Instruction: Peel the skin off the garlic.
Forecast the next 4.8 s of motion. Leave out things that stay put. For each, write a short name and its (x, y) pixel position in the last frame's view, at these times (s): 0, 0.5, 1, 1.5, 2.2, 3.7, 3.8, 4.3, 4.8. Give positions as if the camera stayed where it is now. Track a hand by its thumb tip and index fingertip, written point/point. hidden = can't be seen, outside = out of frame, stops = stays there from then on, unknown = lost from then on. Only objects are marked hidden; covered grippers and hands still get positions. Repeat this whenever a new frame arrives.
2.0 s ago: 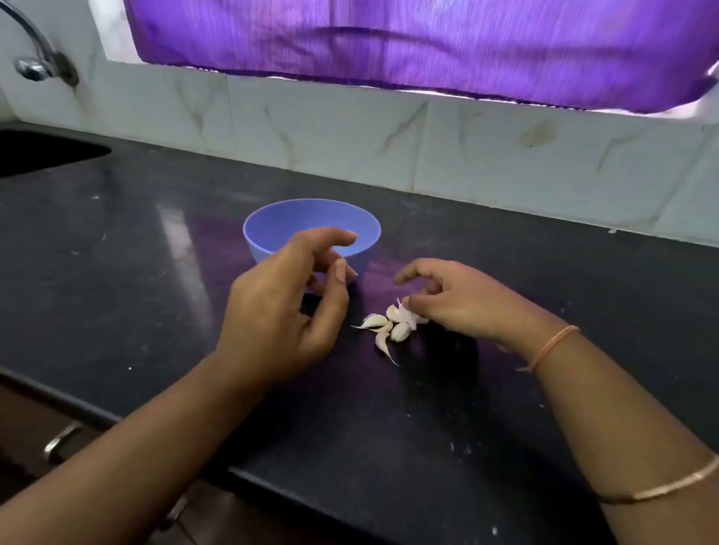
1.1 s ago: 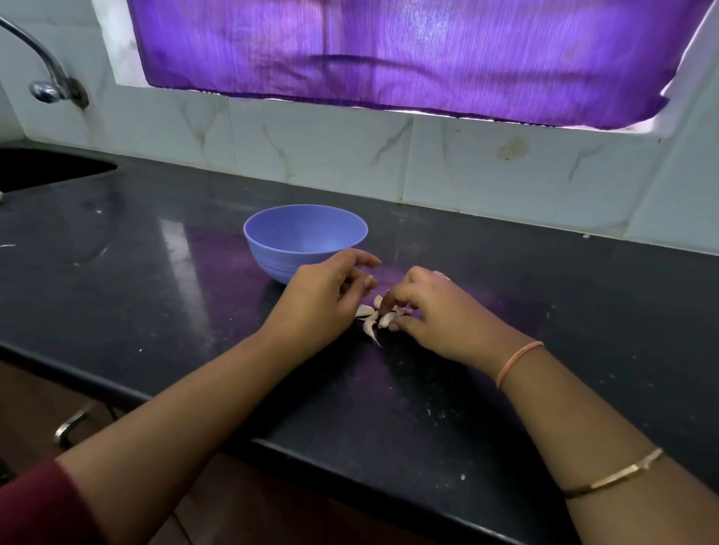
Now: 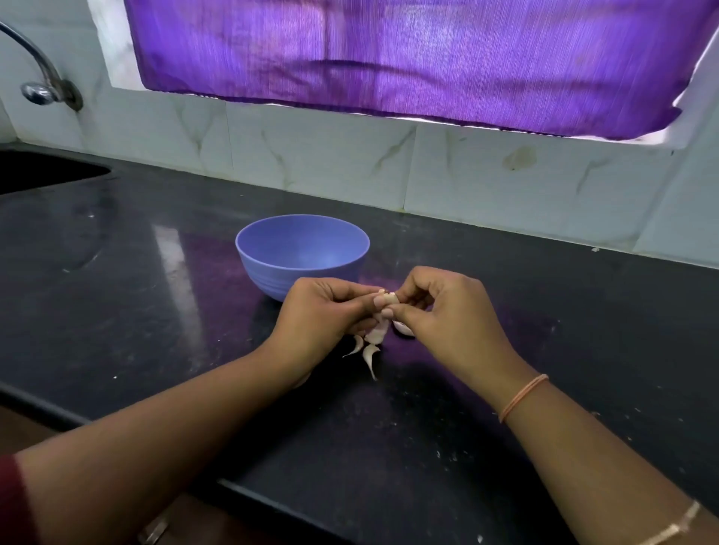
small garlic clove: (377, 331) (377, 331) (380, 329) (392, 309) (377, 303) (378, 304) (379, 302) (384, 296) (410, 282)
plump white garlic clove: (389, 300) (401, 307) (389, 354) (400, 355) stops
slender pale garlic clove: (381, 301) (368, 304) (365, 308) (372, 327) (390, 347) stops
left hand: (386, 297)/(392, 292) (363, 291)/(380, 289) (356, 315)/(377, 288) (370, 324)/(381, 299) (370, 305)/(381, 292) (377, 301)/(375, 266) (379, 305)/(377, 263) (381, 282)/(403, 275) (369, 289)/(374, 262)
right hand: (382, 308)/(394, 309) (395, 315)/(392, 308) (378, 320)/(363, 308) (388, 308)/(390, 303) (378, 308)/(382, 299) (374, 292)/(371, 296) (374, 290)/(369, 295) (386, 276)/(368, 282) (407, 276)/(398, 284)

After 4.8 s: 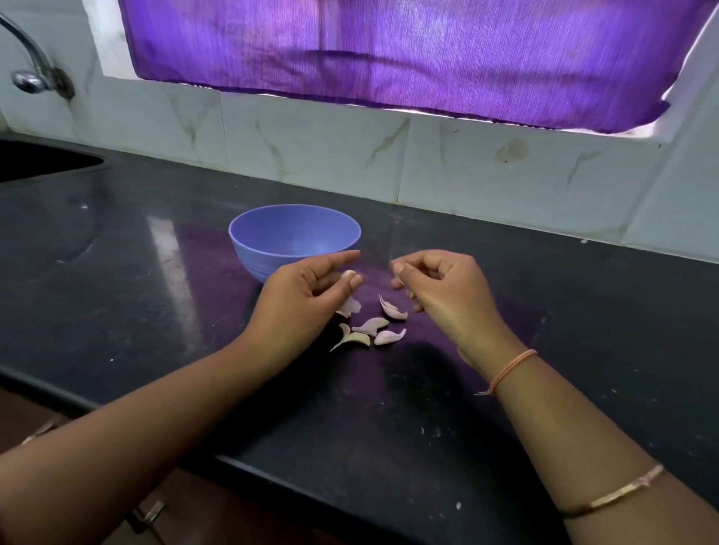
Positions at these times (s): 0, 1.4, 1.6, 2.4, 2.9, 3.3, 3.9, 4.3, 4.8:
small garlic clove: (399, 269) (405, 334) (402, 328) (404, 304) (403, 318) (420, 240) (397, 280) (394, 283) (387, 280)
left hand: (360, 275)/(365, 250) (377, 297)/(401, 262) (363, 284)/(397, 262) (365, 282)/(392, 268) (368, 278)/(392, 264) (372, 276)/(392, 261) (383, 280)/(396, 272) (386, 283)/(393, 278) (376, 276)/(385, 276)
right hand: (397, 264)/(388, 271) (391, 317)/(399, 311) (392, 338)/(394, 323) (402, 303)/(400, 290) (406, 310)/(401, 314) (429, 251)/(416, 256) (405, 285)/(396, 276) (400, 289)/(392, 284) (390, 284)/(388, 273)

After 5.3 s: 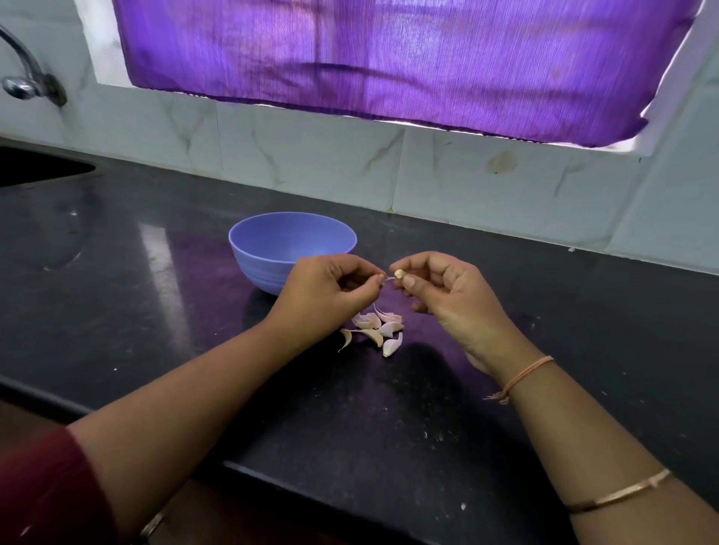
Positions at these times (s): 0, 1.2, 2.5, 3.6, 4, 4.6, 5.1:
small garlic clove: (399, 274) (389, 280) (424, 245) (399, 277) (394, 282) (405, 263) (404, 269)
left hand: (378, 279)/(385, 276) (382, 282)/(388, 285) (383, 274)/(388, 279) (378, 287)/(392, 283) (384, 280)/(389, 287) (369, 274)/(372, 278) (382, 268)/(369, 293)
right hand: (400, 278)/(388, 271) (393, 284)/(386, 276) (416, 249)/(424, 241) (397, 283)/(403, 277) (398, 286)/(401, 283) (400, 274)/(406, 267) (400, 274)/(401, 263)

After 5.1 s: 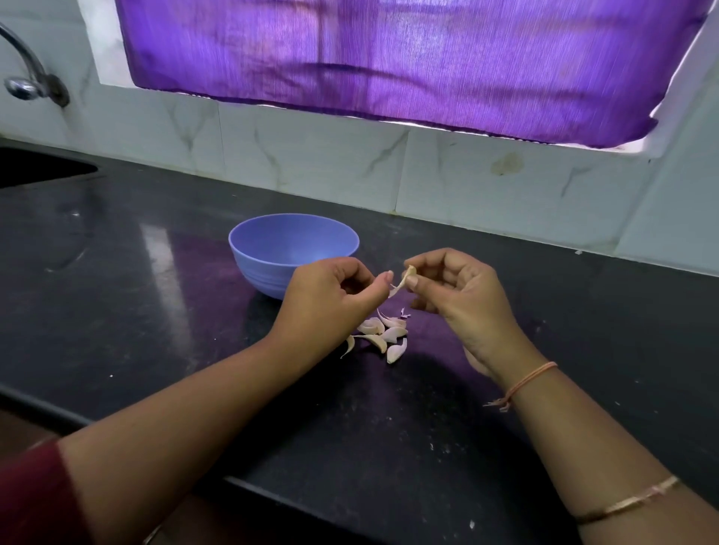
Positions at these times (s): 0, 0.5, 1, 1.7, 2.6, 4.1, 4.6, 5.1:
small garlic clove: (409, 273) (401, 278) (398, 283) (396, 279) (400, 278) (392, 291) (399, 284) (399, 284)
left hand: (386, 272)/(373, 297) (387, 276)/(397, 265) (384, 277)/(394, 271) (379, 278)/(384, 278) (376, 281)/(390, 275) (378, 284)/(385, 285) (389, 287)/(386, 285) (390, 286)/(395, 281)
right hand: (405, 279)/(406, 267) (401, 278)/(399, 264) (396, 286)/(396, 280) (399, 282)/(395, 261) (400, 279)/(401, 272) (396, 294)/(377, 279) (398, 284)/(391, 279) (398, 284)/(393, 277)

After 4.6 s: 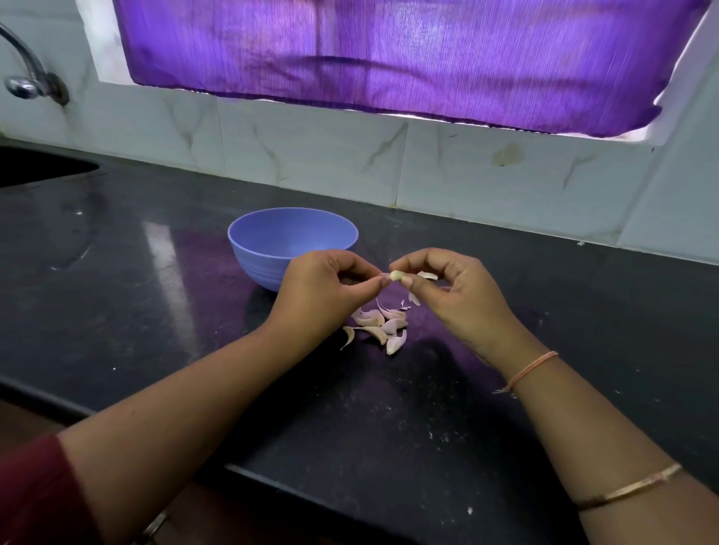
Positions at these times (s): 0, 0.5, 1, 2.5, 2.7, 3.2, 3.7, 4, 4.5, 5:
left hand: (387, 278)/(384, 277) (388, 278)/(393, 272) (382, 278)/(390, 277) (388, 265)/(392, 258) (386, 268)/(392, 265) (379, 267)/(384, 268) (381, 260)/(378, 282) (402, 275)/(398, 269) (384, 280)/(394, 278) (387, 285)/(399, 279)
right hand: (396, 275)/(389, 270) (396, 276)/(391, 269) (397, 281)/(388, 272) (395, 272)/(398, 265) (392, 276)/(396, 270) (392, 273)/(392, 264) (400, 272)/(396, 257) (397, 274)/(396, 258) (394, 274)/(394, 266) (405, 271)/(397, 261)

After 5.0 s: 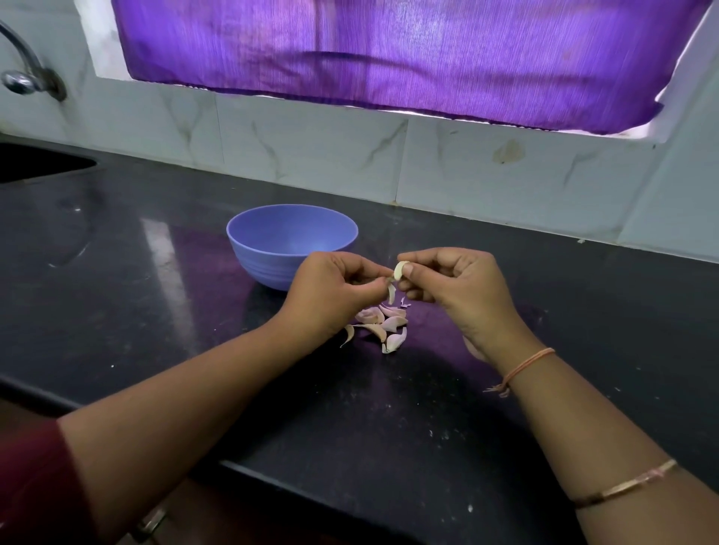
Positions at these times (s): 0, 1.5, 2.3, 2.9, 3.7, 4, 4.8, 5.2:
left hand: (388, 282)/(400, 276) (392, 273)/(401, 260) (388, 265)/(393, 266) (385, 264)/(385, 269) (383, 264)/(369, 287) (378, 270)/(390, 263) (382, 269)/(388, 270) (378, 268)/(384, 270)
right hand: (406, 268)/(397, 257) (400, 279)/(398, 273) (394, 269)/(389, 245) (390, 272)/(385, 250) (396, 274)/(402, 242) (391, 278)/(400, 252) (388, 279)/(384, 251) (396, 275)/(395, 247)

